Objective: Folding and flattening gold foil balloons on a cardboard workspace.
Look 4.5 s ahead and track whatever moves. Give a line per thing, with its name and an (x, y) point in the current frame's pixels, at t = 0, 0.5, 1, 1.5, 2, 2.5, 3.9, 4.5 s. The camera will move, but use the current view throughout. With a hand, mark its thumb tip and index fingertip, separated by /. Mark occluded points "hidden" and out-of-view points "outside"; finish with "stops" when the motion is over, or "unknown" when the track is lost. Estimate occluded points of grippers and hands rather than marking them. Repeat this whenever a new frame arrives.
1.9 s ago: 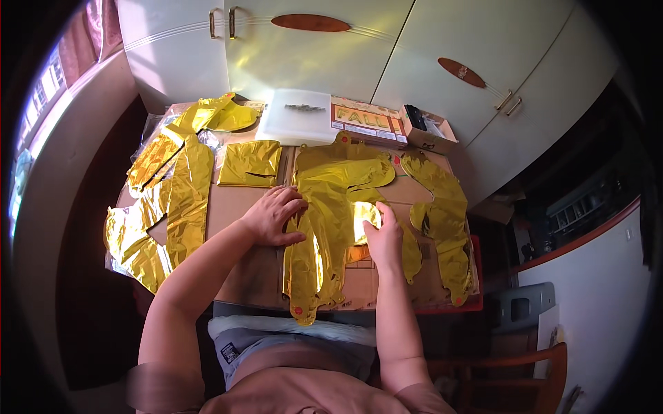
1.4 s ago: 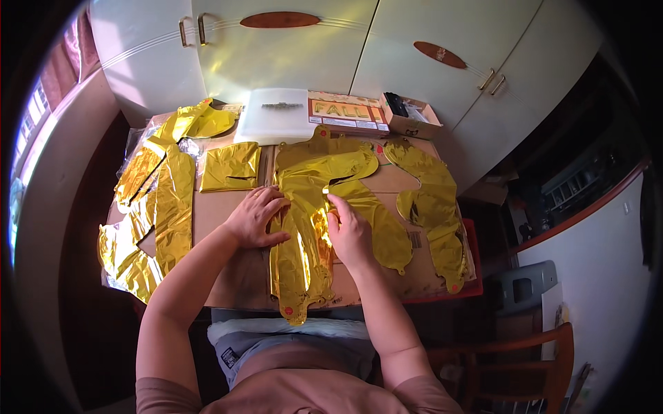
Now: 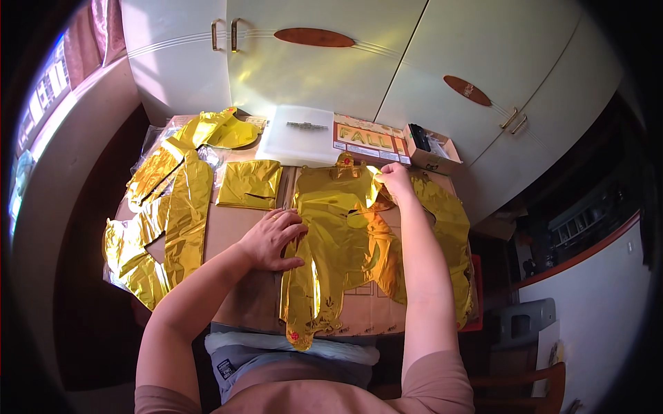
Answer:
right hand: (375, 176)/(380, 171) (360, 147)/(362, 139) (377, 174)/(376, 165) (382, 184)/(390, 183) (379, 183)/(392, 179) (367, 215)/(366, 211) (365, 227)/(363, 224) (394, 175)/(397, 179)

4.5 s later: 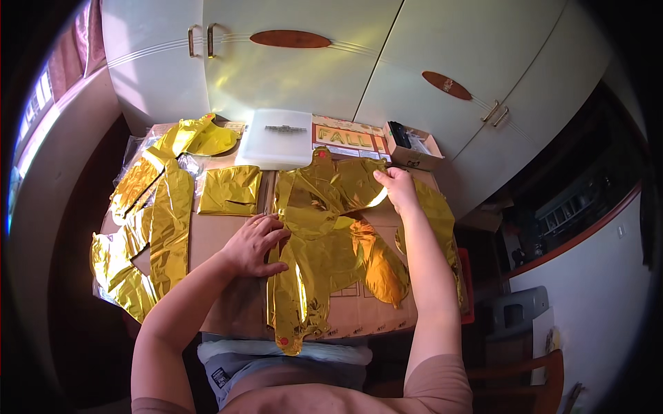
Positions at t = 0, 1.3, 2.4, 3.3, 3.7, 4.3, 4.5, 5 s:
right hand: (373, 174)/(376, 178) (350, 152)/(355, 141) (369, 186)/(374, 186) (364, 203)/(368, 194) (363, 185)/(369, 172) (348, 184)/(360, 169) (353, 182)/(361, 176) (359, 184)/(362, 183)

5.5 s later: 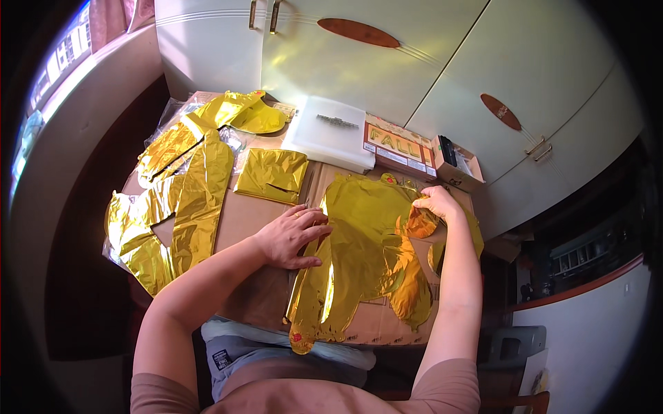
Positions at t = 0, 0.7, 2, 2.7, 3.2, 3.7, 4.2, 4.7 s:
left hand: (320, 263)/(332, 226) (320, 264)/(330, 229) (313, 245)/(317, 223) (326, 279)/(331, 237) (312, 281)/(315, 244) (309, 276)/(312, 240) (307, 274)/(317, 240) (305, 249)/(315, 226)
right hand: (415, 204)/(416, 197) (419, 206)/(423, 207) (417, 199)/(421, 197) (416, 198)/(425, 195) (417, 205)/(423, 201) (434, 205)/(436, 199) (435, 199)/(438, 192) (435, 197)/(437, 191)

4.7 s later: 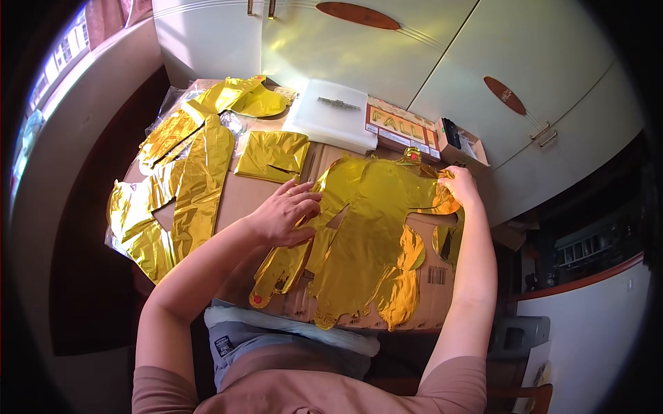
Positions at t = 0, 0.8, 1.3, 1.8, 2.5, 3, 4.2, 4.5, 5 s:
layered gold foil letter balloons: (366, 228) (364, 231) (354, 233) (351, 237) stops
left hand: (308, 231)/(318, 208) (321, 270)/(318, 216) (289, 280)/(291, 261) (288, 285)/(283, 276) (287, 287)/(283, 280) (303, 294)/(302, 281) (305, 300)/(316, 282) stops
right hand: (440, 180)/(442, 174) (429, 179)/(432, 176) (426, 180)/(429, 177) (415, 177)/(416, 171) (402, 176)/(403, 172) (399, 176)/(402, 174) (323, 182)/(322, 174) (346, 164)/(345, 156) (339, 164)/(341, 159)

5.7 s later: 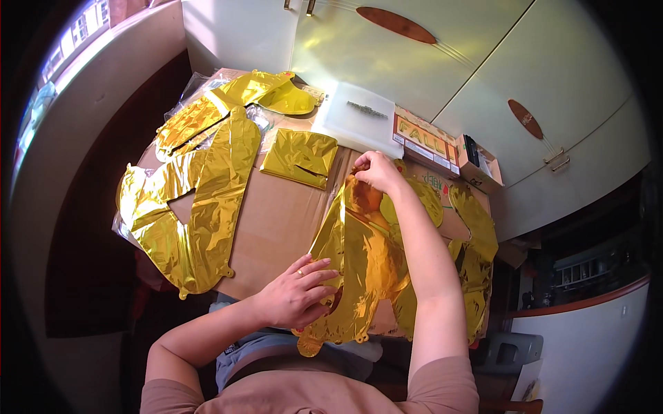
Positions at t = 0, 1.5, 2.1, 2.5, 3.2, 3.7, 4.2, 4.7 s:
layered gold foil letter balloons: (368, 248) (362, 252) (367, 252) (367, 252) (367, 254) (366, 254) (365, 254) (363, 264)
left hand: (325, 311)/(337, 290) (310, 347)/(312, 334) (321, 344)/(328, 340) (321, 351)/(329, 341) (324, 354)/(332, 346) (325, 350)/(336, 344) (317, 349)/(326, 345) (297, 341)/(321, 338)
right hand: (357, 175)/(360, 165) (353, 169)/(359, 162) (381, 183)/(385, 171) (362, 181)/(369, 175) (361, 187)/(366, 179) (367, 183)/(375, 178) (392, 231)/(399, 224) (327, 365)/(322, 350)

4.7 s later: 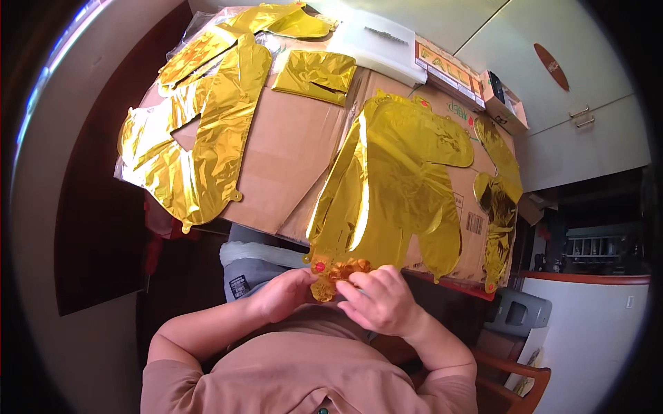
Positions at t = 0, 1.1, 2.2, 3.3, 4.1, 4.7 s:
left hand: (314, 276)/(340, 273) (307, 259)/(326, 276) (341, 265)/(347, 269) (330, 276)/(341, 274) (337, 271)/(348, 268) (300, 233)/(296, 225)
right hand: (347, 303)/(342, 284) (363, 305)/(359, 295) (356, 301)/(355, 289) (402, 287)/(407, 290) (383, 265)/(363, 271) (383, 257)/(380, 265)

